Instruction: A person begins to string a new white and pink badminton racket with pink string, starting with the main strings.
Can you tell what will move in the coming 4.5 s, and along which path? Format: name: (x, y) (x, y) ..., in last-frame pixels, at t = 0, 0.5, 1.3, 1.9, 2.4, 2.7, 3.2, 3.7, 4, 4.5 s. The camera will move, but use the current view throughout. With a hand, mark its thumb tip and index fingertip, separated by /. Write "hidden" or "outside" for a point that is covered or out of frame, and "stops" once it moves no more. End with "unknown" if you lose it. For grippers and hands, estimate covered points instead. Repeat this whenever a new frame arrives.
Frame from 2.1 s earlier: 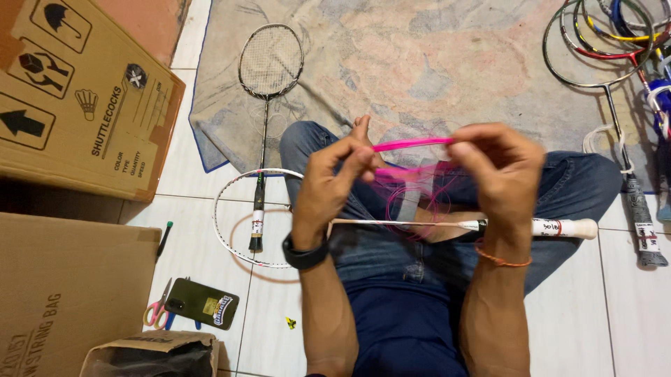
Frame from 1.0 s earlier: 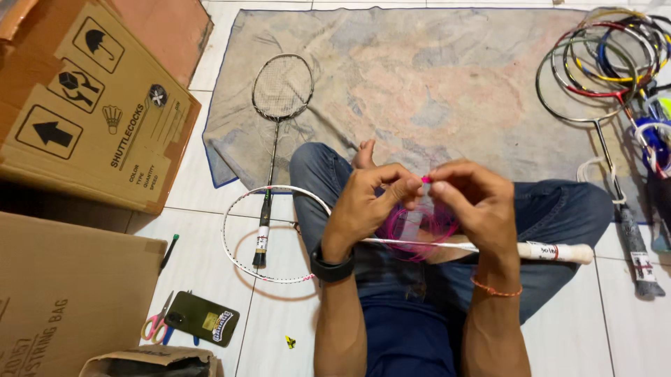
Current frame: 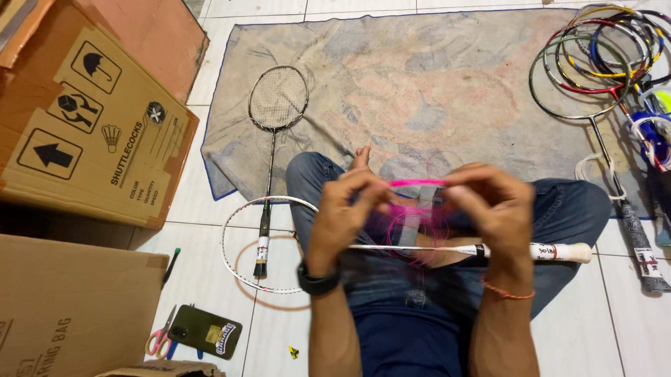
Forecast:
pink badminton string: (419, 205) (419, 231) (422, 212) (424, 207) (436, 198) (436, 195) (418, 212) (441, 190) (434, 189) (435, 215)
left hand: (393, 183)/(397, 197) (419, 202)/(416, 214) (407, 195)/(405, 205) (410, 204)/(411, 203) (391, 185)/(398, 194) (396, 186)/(398, 192) (413, 196)/(413, 198) (401, 179)/(346, 128) (401, 179)/(400, 154) (431, 185)/(440, 151)
right hand: (448, 191)/(448, 180) (424, 202)/(424, 196) (453, 190)/(455, 183) (457, 188)/(456, 182) (482, 183)/(484, 174) (489, 179)/(492, 171) (437, 196)/(436, 189) (491, 173)/(493, 167) (486, 171)/(489, 165) (436, 181)/(436, 175)

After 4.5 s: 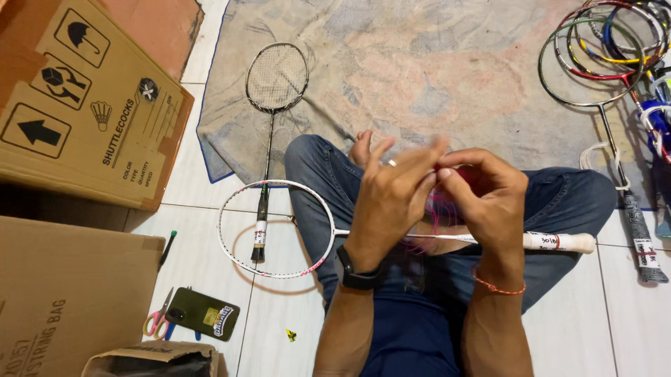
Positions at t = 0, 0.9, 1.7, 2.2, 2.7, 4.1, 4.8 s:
pink badminton string: (440, 204) (440, 181) (442, 194) (438, 181) (443, 184) (440, 182) (341, 138)
left hand: (436, 173)/(448, 137) (429, 172)/(411, 120) (428, 167)/(440, 150) (438, 170)/(412, 114) (414, 160)/(427, 138) (409, 158)/(409, 153) (309, 138)/(327, 134)
right hand: (442, 169)/(443, 162) (473, 160)/(474, 153) (464, 162)/(463, 157) (472, 160)/(474, 157) (473, 159)/(475, 153) (480, 159)/(480, 153) (486, 139)/(479, 130)

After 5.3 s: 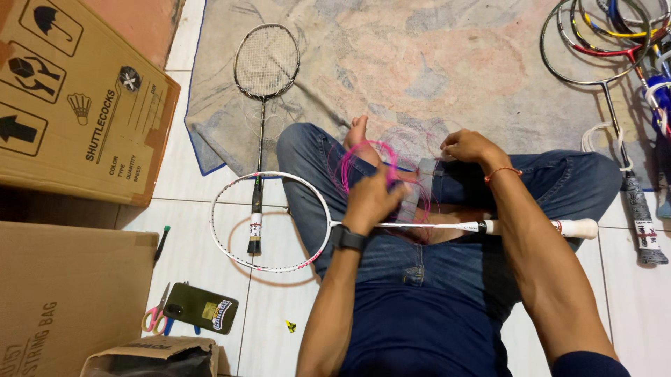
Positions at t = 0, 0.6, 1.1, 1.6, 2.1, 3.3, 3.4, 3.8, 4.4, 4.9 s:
pink badminton string: (369, 168) (379, 86) (373, 54) (397, 101) (406, 119) (407, 119) (406, 120) (409, 122) (423, 116) (430, 115)
white and pink badminton racket: (338, 223) (338, 223) (338, 223) (338, 223) (338, 223) (355, 169) (363, 142) (367, 114) (485, 249) (400, 278)
left hand: (407, 190)/(388, 175) (382, 92)/(376, 76) (357, 39)/(374, 56) (432, 117)/(434, 122) (387, 108)/(384, 104) (332, 229)/(332, 211) (362, 205)/(361, 183) (361, 102)/(382, 133) (407, 224)/(427, 218) (394, 273)/(414, 266)
right hand: (442, 149)/(442, 146) (500, 68)/(497, 63) (552, 60)/(546, 48) (440, 122)/(433, 122) (488, 139)/(468, 136) (425, 191)/(421, 197) (423, 190)/(418, 194) (445, 179)/(441, 184) (570, 74)/(575, 65) (574, 13)/(575, 2)

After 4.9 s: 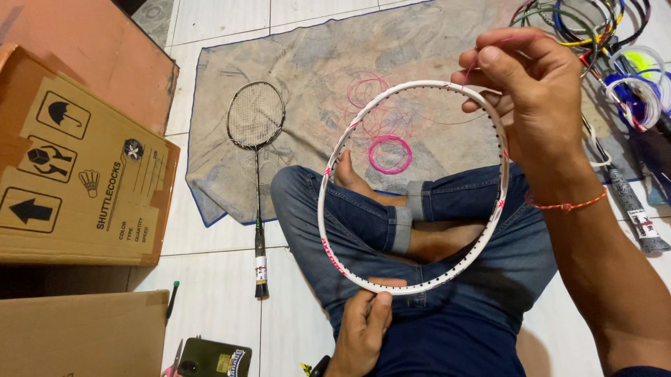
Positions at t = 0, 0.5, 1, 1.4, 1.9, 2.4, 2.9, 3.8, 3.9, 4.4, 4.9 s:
pink badminton string: (389, 147) (384, 147) (380, 149) (380, 148) (367, 150) (367, 150) (368, 149) (362, 150) (365, 149) stops
white and pink badminton racket: (377, 295) (377, 295) (375, 295) (376, 292) (364, 231) (372, 240) (373, 240) (355, 228) (349, 222) (360, 218) (358, 220)
left hand: (386, 294)/(405, 285) (386, 295)/(404, 284) (383, 297)/(402, 285) (384, 292)/(403, 281) (385, 235)/(398, 250) (398, 248)/(407, 258) (398, 249)/(409, 257) (397, 285)/(390, 254) (365, 215)/(382, 240) (364, 203)/(395, 212) (361, 207)/(393, 210)
right hand: (482, 52)/(482, 43) (465, 50)/(477, 41) (462, 55)/(475, 44) (447, 81)/(446, 83) (414, 199)/(410, 194) (410, 215)/(408, 211) (410, 219)/(407, 214) (402, 265)/(401, 264) (396, 248)/(394, 247) (388, 243)/(387, 245) (389, 233)/(386, 233)

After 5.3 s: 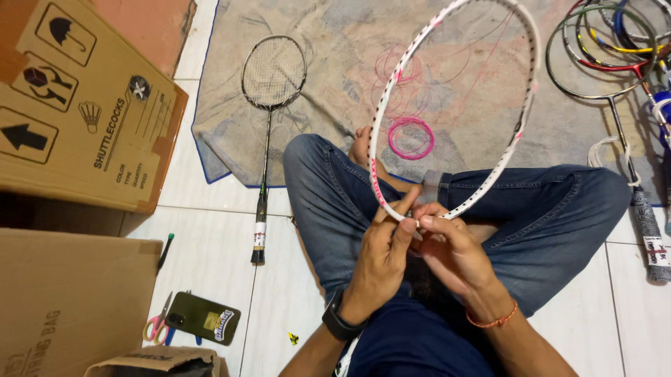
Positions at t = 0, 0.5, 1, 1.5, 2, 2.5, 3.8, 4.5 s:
pink badminton string: (410, 130) (436, 130) (435, 131) (434, 131) (435, 130) (430, 131) (426, 131) (414, 129)
white and pink badminton racket: (407, 222) (384, 286) (387, 292) (388, 293) (389, 295) (381, 288) (384, 284) (380, 218)
left hand: (410, 219)/(416, 185) (388, 276)/(410, 285) (391, 283)/(413, 289) (392, 284)/(415, 290) (393, 286)/(416, 291) (385, 280)/(406, 284) (388, 275)/(408, 280) (389, 218)/(393, 240)
right hand: (424, 219)/(414, 217) (498, 115)/(489, 116) (501, 131)/(493, 134) (505, 132)/(498, 134) (509, 141)/(504, 123) (666, 65)/(666, 81) (511, 109)/(520, 85) (423, 277)/(404, 290)

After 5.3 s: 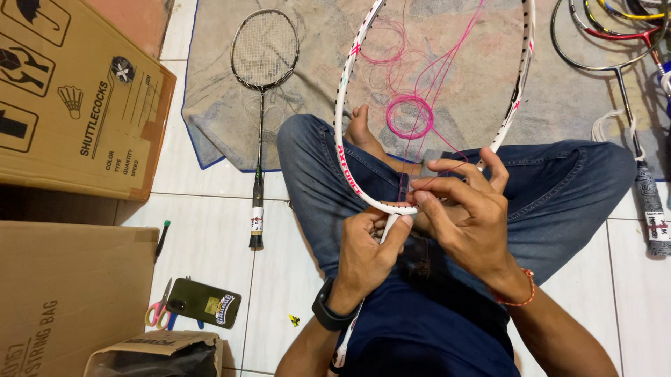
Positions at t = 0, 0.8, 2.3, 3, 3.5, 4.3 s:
white and pink badminton racket: (394, 216) (394, 216) (359, 191) (360, 176) (361, 174) (276, 186)
left hand: (408, 218)/(414, 208) (407, 217)/(413, 208) (378, 195)/(381, 190) (381, 179)/(381, 173) (382, 176)/(379, 174) (301, 191)/(274, 190)
right hand: (419, 192)/(416, 190) (418, 193)/(418, 193) (441, 206)/(439, 195) (402, 185)/(428, 211) (399, 169)/(404, 195) (454, 145)/(464, 164)

